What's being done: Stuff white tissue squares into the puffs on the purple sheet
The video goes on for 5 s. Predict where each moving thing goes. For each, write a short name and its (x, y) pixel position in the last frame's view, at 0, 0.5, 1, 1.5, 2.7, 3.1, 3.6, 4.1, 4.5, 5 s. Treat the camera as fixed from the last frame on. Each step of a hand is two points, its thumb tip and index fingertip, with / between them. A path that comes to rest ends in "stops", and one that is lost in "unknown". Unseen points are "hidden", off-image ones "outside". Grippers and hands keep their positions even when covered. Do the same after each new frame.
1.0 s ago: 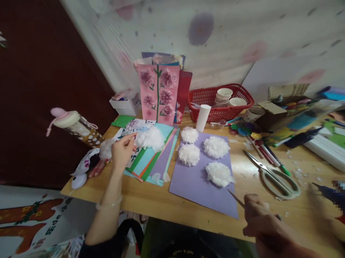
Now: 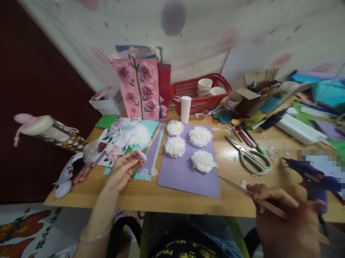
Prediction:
pointed wooden stick: hidden (243, 196) (241, 193) (237, 193) (241, 196) (242, 198) (250, 190) (240, 188) (229, 181) (221, 174)
white tissue square: (142, 155) (199, 180) (199, 177) (201, 177) (201, 182) (203, 184) (200, 172) (200, 168) (202, 166) hidden
left hand: (143, 158)/(140, 153) (202, 180)/(198, 178) (200, 175)/(200, 172) (199, 177)/(198, 170) (203, 180)/(198, 168) (207, 183)/(201, 170) (200, 173)/(197, 164) (198, 165)/(197, 157) (197, 164)/(198, 156) (185, 171)/(188, 159)

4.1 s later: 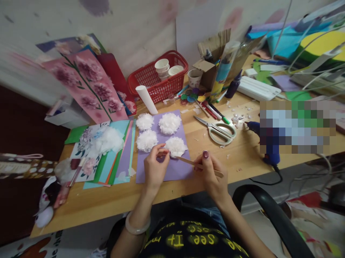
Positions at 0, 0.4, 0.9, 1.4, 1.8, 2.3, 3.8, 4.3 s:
pointed wooden stick: (199, 166) (191, 161) (183, 157) (188, 154) (194, 163) (201, 169) (187, 167) (189, 167)
white tissue square: hidden hidden hidden hidden hidden (95, 150) (157, 161) (158, 166)
left hand: (168, 153)/(166, 145) (168, 152)/(166, 144) (159, 162)/(159, 150) (159, 165)/(162, 153) (138, 166)/(143, 156) (94, 150)/(98, 146) (156, 161)/(153, 153) (157, 160)/(158, 153)
right hand: (204, 152)/(195, 167) (191, 152)/(187, 163) (181, 146)/(183, 159) (189, 138)/(186, 154) (197, 143)/(194, 162) (207, 148)/(200, 165) (195, 152)/(189, 167) (195, 153)/(189, 167)

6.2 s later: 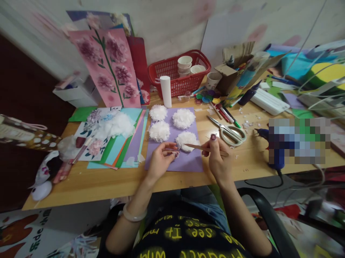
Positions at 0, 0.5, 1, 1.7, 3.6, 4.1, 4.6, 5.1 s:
pointed wooden stick: (206, 149) (205, 148) (208, 149) (199, 152) hidden hidden hidden (209, 160)
white tissue square: hidden hidden hidden hidden hidden (128, 135) (160, 144) (176, 152)
left hand: (177, 155)/(175, 146) (179, 153)/(176, 144) (177, 148)/(177, 138) (177, 146)/(178, 138) (128, 137)/(129, 136) (128, 133)/(129, 132) (158, 141)/(156, 140) (177, 149)/(179, 148)
right hand: (211, 135)/(203, 150) (209, 136)/(202, 149) (213, 137)/(205, 149) (202, 143)/(199, 156) unknown

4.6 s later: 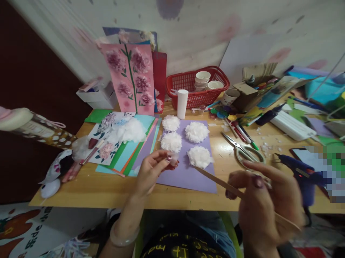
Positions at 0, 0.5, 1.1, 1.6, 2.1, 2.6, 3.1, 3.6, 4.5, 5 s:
pointed wooden stick: hidden (229, 188) (233, 184) (235, 185) (215, 172) (214, 166) (221, 174) (215, 171) (219, 178) (228, 196)
white tissue square: (174, 160) (189, 171) (190, 175) (191, 173) (184, 171) (192, 162) (194, 161) hidden hidden hidden
left hand: (172, 157)/(170, 154) (191, 168)/(193, 166) (194, 171)/(193, 171) (191, 170)/(191, 167) (186, 170)/(185, 168) (192, 163)/(190, 156) (191, 159)/(190, 154) (187, 167)/(187, 161) (181, 168)/(184, 164) (143, 142)/(145, 141)

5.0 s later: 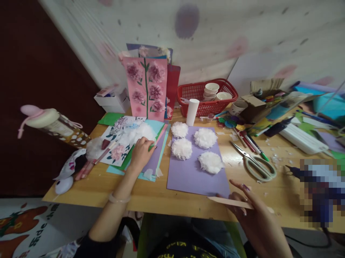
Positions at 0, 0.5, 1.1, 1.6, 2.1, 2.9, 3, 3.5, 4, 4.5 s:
pointed wooden stick: (241, 205) (238, 197) (235, 188) (229, 188) (238, 193) (235, 194) (233, 194) (241, 194) (243, 191) (225, 177)
white tissue square: hidden (164, 147) (194, 176) (194, 181) (202, 185) (202, 183) (202, 183) (202, 185) (196, 186) (195, 178)
left hand: (154, 147)/(155, 146) (161, 146)/(161, 147) (196, 174)/(190, 172) (198, 170)/(197, 173) (205, 178)/(203, 176) (207, 176)/(204, 175) (204, 174)/(203, 175) (211, 187)/(203, 182) (197, 179)/(201, 182) (194, 177)/(198, 176)

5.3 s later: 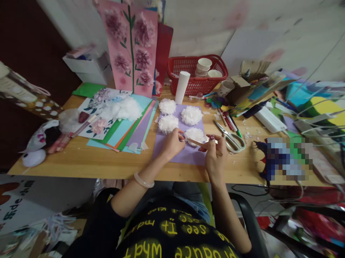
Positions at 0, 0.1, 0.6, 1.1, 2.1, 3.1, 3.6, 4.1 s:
pointed wooden stick: (205, 146) (206, 147) (200, 154) (194, 154) (195, 165) (200, 154) (205, 161) (211, 165)
left hand: (184, 143)/(184, 134) (184, 143)/(184, 134) (182, 142)/(185, 133) (181, 147)/(183, 139) (177, 158)/(177, 162) (178, 171)/(185, 164) (120, 113)/(127, 114) (111, 112)/(115, 114)
right hand: (211, 138)/(208, 137) (213, 137)/(208, 137) (205, 147)/(203, 143) (197, 151)/(195, 143) (195, 161)/(200, 155) (203, 146)/(210, 145) (210, 149)/(210, 152) (217, 156)/(217, 156)

